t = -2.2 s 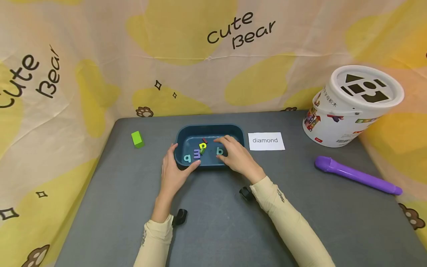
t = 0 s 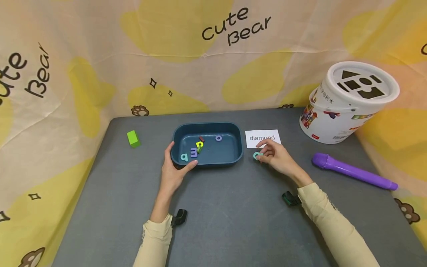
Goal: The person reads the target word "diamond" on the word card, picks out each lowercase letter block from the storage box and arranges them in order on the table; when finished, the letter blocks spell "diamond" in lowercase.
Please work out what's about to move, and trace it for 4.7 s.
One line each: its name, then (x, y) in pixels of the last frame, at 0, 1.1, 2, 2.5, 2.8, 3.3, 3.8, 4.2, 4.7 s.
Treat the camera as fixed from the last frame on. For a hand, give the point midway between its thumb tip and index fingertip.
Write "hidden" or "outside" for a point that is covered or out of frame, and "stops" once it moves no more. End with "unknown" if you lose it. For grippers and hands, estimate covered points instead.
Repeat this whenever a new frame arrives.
red letter i: (202, 139) (202, 139) (205, 143) (207, 146) (217, 140) (251, 140) (258, 156) stops
right hand: (254, 154) (238, 141) (198, 145) (203, 149) (211, 144) (246, 143) (255, 158) (254, 160) (238, 147)

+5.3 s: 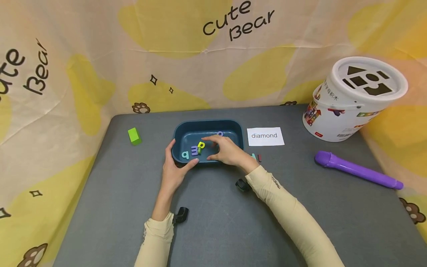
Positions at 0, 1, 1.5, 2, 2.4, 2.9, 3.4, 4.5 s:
yellow letter a: (202, 145) (208, 150) (224, 142) (265, 139) (267, 154) stops
right hand: (202, 149) (202, 152) (220, 143) (263, 139) (266, 153) (264, 152) (230, 142) (190, 152)

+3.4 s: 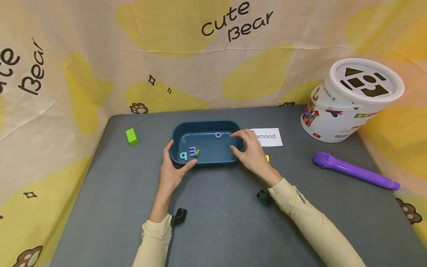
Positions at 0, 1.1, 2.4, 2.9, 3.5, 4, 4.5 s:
purple letter m: (192, 151) (194, 152) (241, 137) (268, 141) (277, 156) stops
right hand: (228, 142) (189, 152) (235, 138) (265, 137) (275, 155) (271, 157) (275, 156)

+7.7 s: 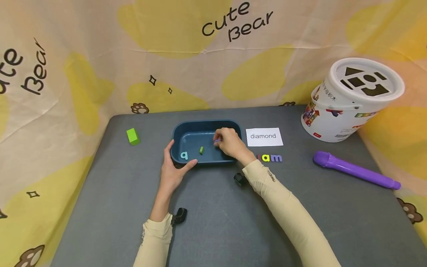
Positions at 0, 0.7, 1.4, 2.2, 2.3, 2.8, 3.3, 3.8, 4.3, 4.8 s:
purple letter o: (218, 141) (265, 140) (287, 157) (284, 157) stops
green letter n: (202, 151) (202, 151) (202, 151) (202, 151) (202, 151) (202, 151) (202, 152) (224, 138) (279, 142) (295, 155)
right hand: (212, 142) (262, 139) (283, 155) (255, 140) (241, 140) (200, 149) (197, 153) (219, 140) (275, 143) (292, 155)

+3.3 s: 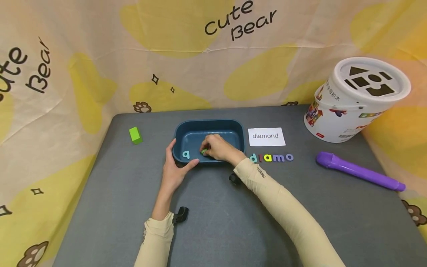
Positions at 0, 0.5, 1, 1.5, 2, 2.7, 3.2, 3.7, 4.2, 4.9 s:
green letter n: (204, 151) (226, 138) (281, 142) (298, 155) (293, 157) stops
teal letter d: (186, 154) (186, 154) (186, 154) (186, 154) (186, 154) (186, 154) (186, 154) (186, 154) (189, 157) (222, 136)
right hand: (199, 152) (221, 140) (278, 143) (295, 155) (290, 157) (258, 136) (196, 150) (184, 156) (185, 159) (216, 136)

